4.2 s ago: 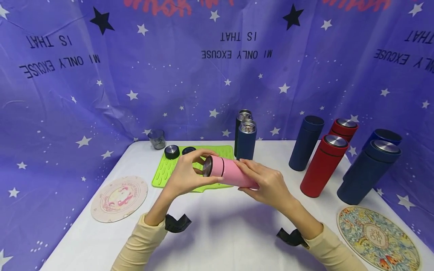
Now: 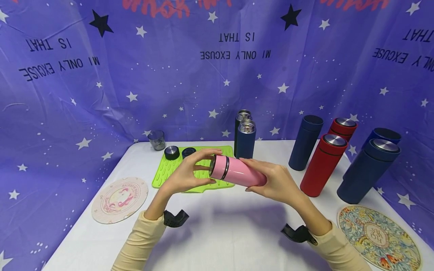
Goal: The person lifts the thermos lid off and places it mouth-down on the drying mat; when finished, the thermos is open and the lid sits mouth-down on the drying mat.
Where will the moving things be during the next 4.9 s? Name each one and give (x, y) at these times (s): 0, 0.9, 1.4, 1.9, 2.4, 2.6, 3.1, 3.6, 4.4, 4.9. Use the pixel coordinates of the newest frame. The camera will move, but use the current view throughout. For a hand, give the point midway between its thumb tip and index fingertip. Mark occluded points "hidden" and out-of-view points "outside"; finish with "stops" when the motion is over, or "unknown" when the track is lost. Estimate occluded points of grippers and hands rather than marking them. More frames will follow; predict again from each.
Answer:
pink thermos body: (247, 174) (255, 167) (250, 165) (251, 167) (250, 164) (250, 162) (248, 160) stops
pink thermos lid: (218, 167) (207, 155) (205, 155) (200, 155) (202, 152) (205, 151) stops
left hand: (216, 169) (206, 156) (204, 156) (200, 156) (203, 152) (206, 150) (206, 150) (207, 152) (208, 150) (195, 163)
right hand: (243, 177) (248, 169) (249, 169) (248, 166) (250, 161) (252, 160) (251, 159) (250, 156) (248, 156) (253, 161)

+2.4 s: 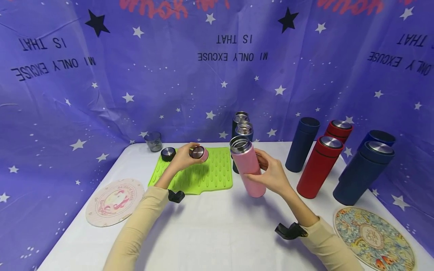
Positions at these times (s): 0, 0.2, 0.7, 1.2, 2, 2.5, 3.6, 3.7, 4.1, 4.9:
left hand: (200, 153) (203, 152) (203, 152) (204, 154) (205, 151) (192, 165) (177, 185) (177, 185) (177, 185) (186, 178)
right hand: (248, 163) (249, 162) (248, 161) (248, 158) (245, 158) (251, 163) (319, 175) (326, 172) (327, 164) (320, 164)

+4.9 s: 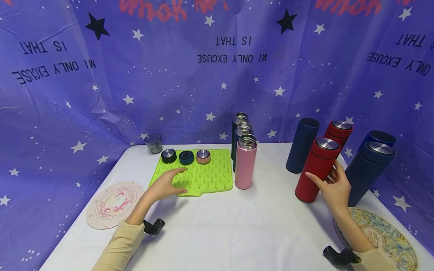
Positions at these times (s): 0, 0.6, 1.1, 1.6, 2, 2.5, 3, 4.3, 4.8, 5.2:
red thermos body: (315, 175) (283, 188) (255, 189) (248, 187) (248, 190) (255, 191) (257, 192) (257, 186) (258, 188) (258, 184)
red thermos lid: (326, 148) (283, 160) (236, 171) (225, 178) (225, 183) (225, 185) (226, 186) (226, 178) (228, 182) (227, 175)
left hand: (186, 180) (217, 168) (229, 174) (226, 181) (225, 186) (227, 188) (227, 189) (230, 181) (230, 184) (228, 177)
right hand: (320, 165) (285, 180) (249, 185) (242, 187) (241, 190) (245, 191) (247, 193) (248, 188) (250, 190) (249, 186)

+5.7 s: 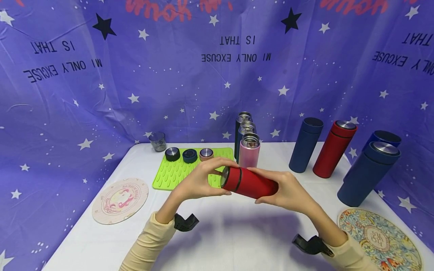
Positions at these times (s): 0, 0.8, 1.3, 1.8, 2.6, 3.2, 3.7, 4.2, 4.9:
red thermos body: (260, 186) (261, 182) (261, 188) (261, 183) (261, 184) (262, 190) (262, 181) (258, 177) (276, 171)
red thermos lid: (231, 178) (229, 174) (231, 180) (230, 175) (230, 175) (230, 180) (226, 170) (222, 168) (216, 156)
left hand: (233, 182) (231, 175) (233, 182) (232, 176) (232, 177) (232, 182) (228, 173) (224, 169) (218, 157)
right hand: (252, 188) (251, 184) (252, 188) (252, 185) (252, 186) (252, 189) (253, 183) (256, 179) (274, 163)

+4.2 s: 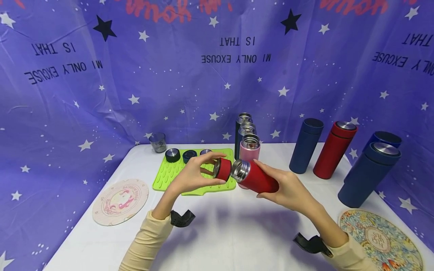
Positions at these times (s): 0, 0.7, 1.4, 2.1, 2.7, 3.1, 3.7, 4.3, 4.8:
red thermos body: (258, 178) (277, 169) (281, 155) (269, 141) (266, 138) stops
red thermos lid: (222, 169) (216, 157) (222, 153) (227, 157) stops
left hand: (224, 170) (218, 158) (225, 153) (227, 156) (227, 157) (223, 159) (206, 166) (192, 177) (190, 183)
right hand: (256, 181) (275, 164) (285, 149) (272, 134) (269, 131) (266, 130) (265, 134) (272, 142) (289, 140)

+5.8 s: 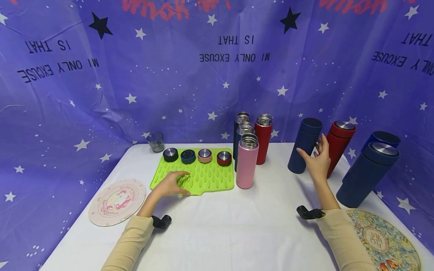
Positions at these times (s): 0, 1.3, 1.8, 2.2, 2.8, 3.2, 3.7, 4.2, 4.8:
navy thermos with dark-topped lid: (304, 145) (303, 147) (292, 155) (272, 168) (241, 173) (238, 177) (244, 181) (241, 176) (243, 181)
left hand: (188, 184) (195, 172) (212, 162) (223, 159) (224, 166) (225, 175) (227, 179) (225, 173) (225, 178)
right hand: (311, 141) (307, 142) (296, 150) (274, 166) (245, 179) (241, 181) (243, 181) (242, 181) (244, 184)

